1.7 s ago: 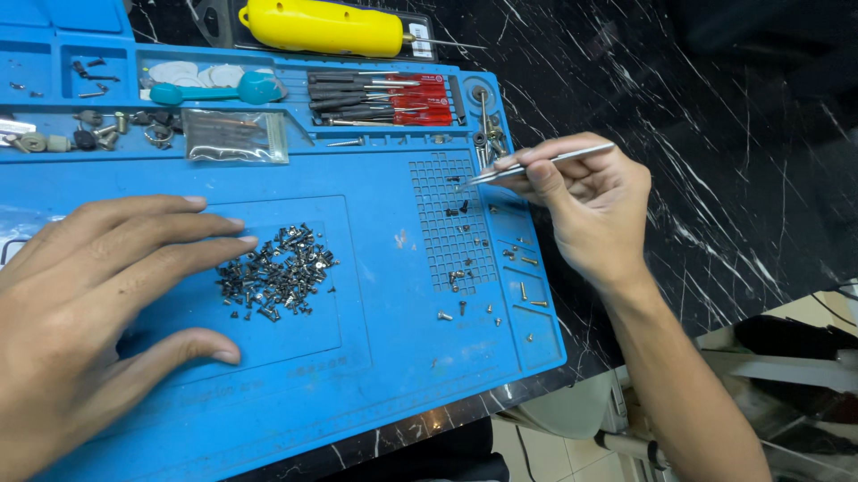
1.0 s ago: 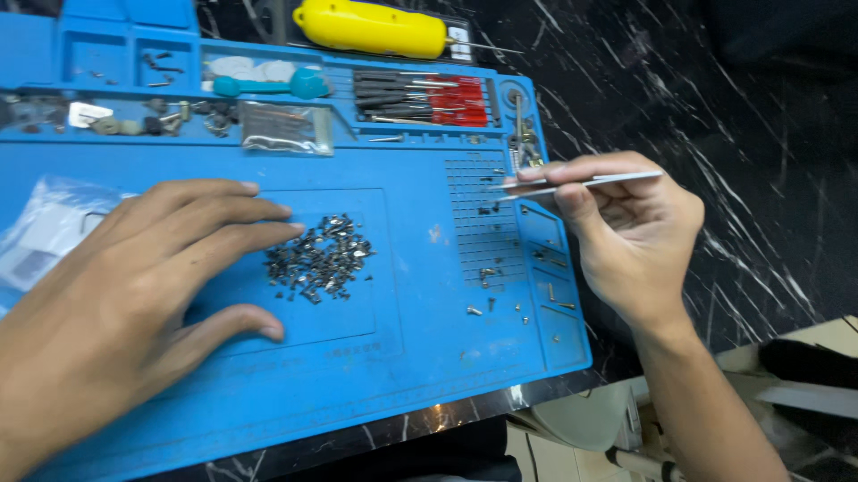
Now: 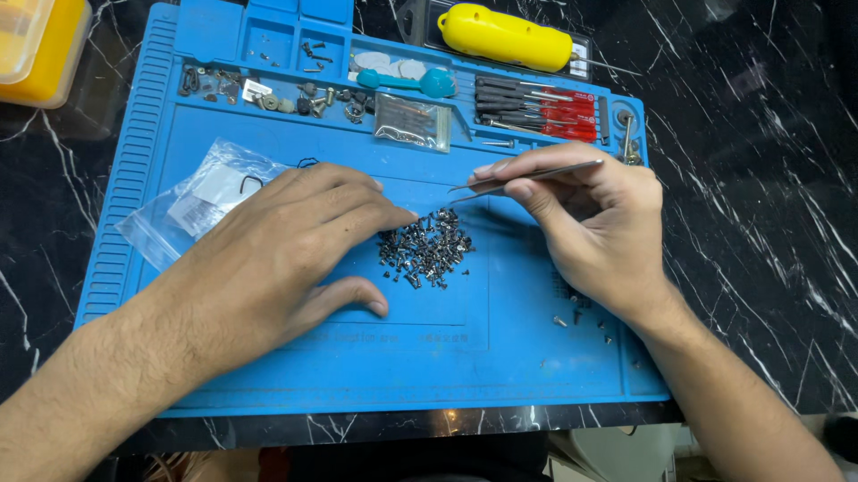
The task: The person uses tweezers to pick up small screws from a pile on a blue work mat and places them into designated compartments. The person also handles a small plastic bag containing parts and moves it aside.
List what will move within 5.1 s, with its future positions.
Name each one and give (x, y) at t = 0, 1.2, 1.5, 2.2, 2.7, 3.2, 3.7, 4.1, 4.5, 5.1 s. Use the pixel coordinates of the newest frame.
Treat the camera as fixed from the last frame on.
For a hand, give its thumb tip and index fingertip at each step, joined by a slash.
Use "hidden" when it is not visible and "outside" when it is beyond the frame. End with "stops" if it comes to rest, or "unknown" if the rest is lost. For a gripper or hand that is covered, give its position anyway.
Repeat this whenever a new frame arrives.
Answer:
metal tweezers: (526, 178) (679, 162) (680, 166) (681, 157) (607, 185) (545, 211) (531, 214) (529, 213) (531, 209) (524, 213)
small black screw: (586, 192) (586, 192) (586, 192) (591, 186) (532, 220) (471, 259) (455, 262) (453, 260) stops
left hand: (385, 317)/(408, 216) (383, 311)/(405, 207) (381, 313)/(406, 210) (380, 314)/(405, 209) (483, 268)/(461, 195) (489, 277)/(475, 242) (476, 260)/(455, 246) (477, 256)/(458, 241) (472, 248)/(457, 231) (473, 250)/(461, 229)
right hand: (509, 180)/(501, 176) (655, 167)/(654, 159) (660, 165)/(658, 160) (669, 155)/(665, 150) (635, 167)/(603, 169) (565, 196)/(540, 198) (551, 201)/(531, 199) (548, 202)/(529, 201) (553, 195)/(529, 193) (543, 204)/(524, 202)

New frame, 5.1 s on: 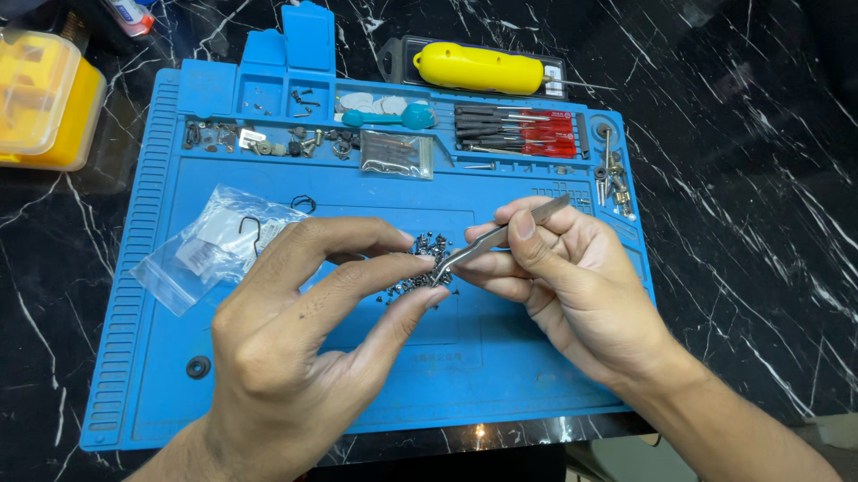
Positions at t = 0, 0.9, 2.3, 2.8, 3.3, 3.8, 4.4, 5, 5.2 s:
metal tweezers: (501, 234) (545, 189) (654, 204) (650, 216) (653, 214) (645, 210) (693, 198) (680, 192) (660, 188)
small black screw: (436, 281) (466, 226) hidden hidden hidden hidden hidden hidden hidden
small black screw: (563, 239) (563, 239) (563, 239) (563, 239) (563, 239) (564, 240) (621, 245) (601, 234) (580, 223)
left hand: (441, 277)/(426, 259) (429, 301)/(415, 230) (452, 356)/(458, 271) (446, 329)/(455, 267) (439, 316)/(445, 261) stops
right hand: (517, 225)/(502, 224) (547, 182)/(538, 181) (637, 209)/(631, 201) (627, 223)/(628, 214) (630, 218)/(632, 213) (624, 211)/(624, 207) (712, 194)/(695, 184) (692, 187)/(676, 182) (654, 186)/(647, 182)

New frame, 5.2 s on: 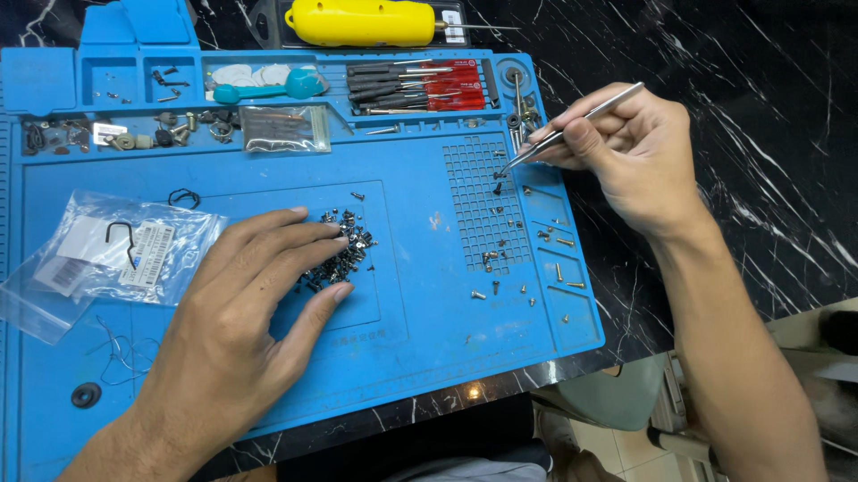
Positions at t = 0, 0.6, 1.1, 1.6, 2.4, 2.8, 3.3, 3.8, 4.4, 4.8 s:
metal tweezers: (570, 127) (571, 141) (567, 148) (578, 129) (570, 163) (550, 199) (561, 183) (605, 132) (575, 140) (584, 136)
small black screw: (497, 189) (497, 189) (497, 190) (507, 164) hidden hidden hidden hidden hidden hidden
right hand: (562, 125)/(558, 123) (556, 144)/(558, 141) (548, 157)/(542, 155) (561, 131)/(563, 129) (557, 170)/(554, 166) (531, 209)/(530, 210) (548, 185)/(543, 186) (621, 118)/(610, 108) (568, 138)/(562, 134) (571, 138)/(570, 131)

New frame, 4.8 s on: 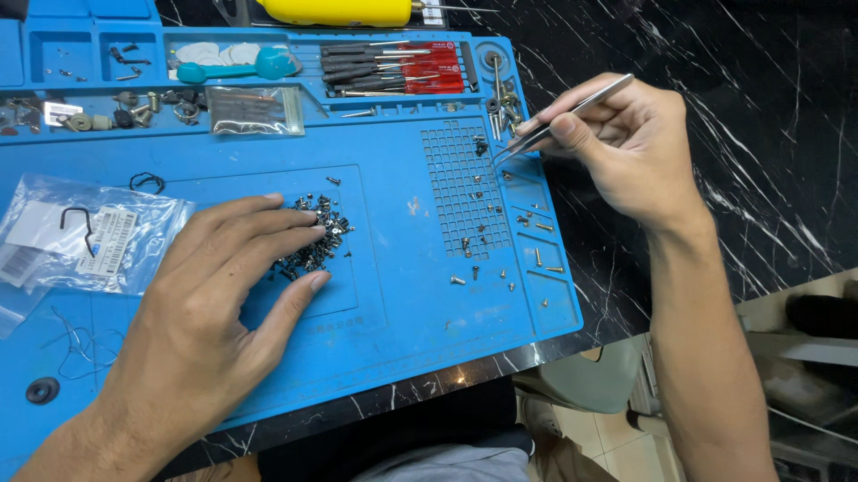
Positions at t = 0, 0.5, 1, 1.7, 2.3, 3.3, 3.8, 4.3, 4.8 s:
metal tweezers: (562, 119) (537, 202) (528, 199) (500, 224) (606, 111) (566, 105) (552, 113) (553, 153) (525, 206)
small silver screw: (457, 280) (457, 280) (457, 280) (454, 281) (520, 168) (487, 150) (486, 155) hidden hidden
right hand: (549, 120)/(548, 115) (524, 219)/(517, 219) (512, 214)/(503, 216) (486, 233)/(482, 233) (619, 106)/(614, 96) (559, 97)/(555, 95) (538, 108)/(535, 105) (543, 162)/(537, 158) (509, 216)/(505, 214)

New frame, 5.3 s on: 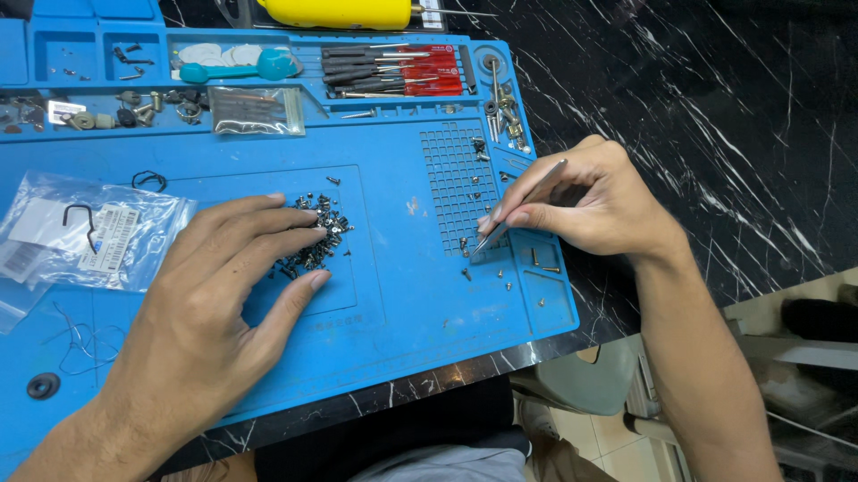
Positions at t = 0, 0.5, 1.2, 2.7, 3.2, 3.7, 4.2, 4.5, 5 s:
metal tweezers: (520, 209) (519, 222) (510, 228) (605, 149) (602, 124) (596, 111) (561, 99) (552, 103) (601, 152)
small dark screw: (465, 273) (465, 273) (462, 276) (544, 214) (547, 177) (536, 152) (499, 135) hidden hidden
right hand: (501, 222)/(497, 218) (501, 235)/(491, 225) (488, 242)/(488, 232) (626, 134)/(613, 129) (627, 103)/(614, 97) (618, 96)/(608, 87) (548, 95)/(547, 88) (533, 99)/(533, 89) (578, 158)/(585, 146)

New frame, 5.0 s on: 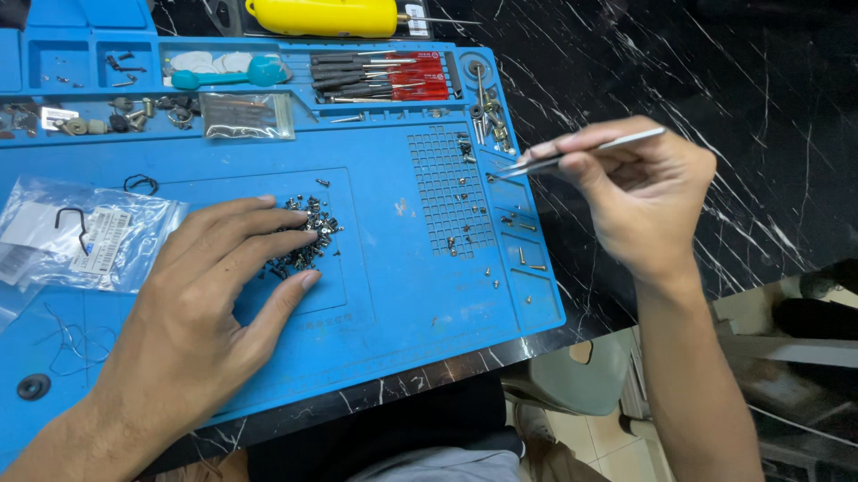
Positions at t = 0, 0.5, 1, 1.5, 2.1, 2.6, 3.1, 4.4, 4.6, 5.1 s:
metal tweezers: (582, 153) (595, 220) (580, 208) (575, 183) (561, 121) (531, 103) (600, 150) (540, 228) (540, 223) (567, 202)
small metal screw: (507, 221) (507, 221) (507, 221) (507, 213) (489, 157) (467, 135) hidden hidden hidden hidden
right hand: (560, 158)/(566, 147) (577, 220)/(584, 214) (571, 207)/(571, 199) (563, 180)/(561, 177) (548, 116)/(546, 111) (514, 100)/(515, 92) (583, 149)/(582, 141) (525, 226)/(527, 218) (530, 223)/(529, 216) (581, 191)/(573, 183)

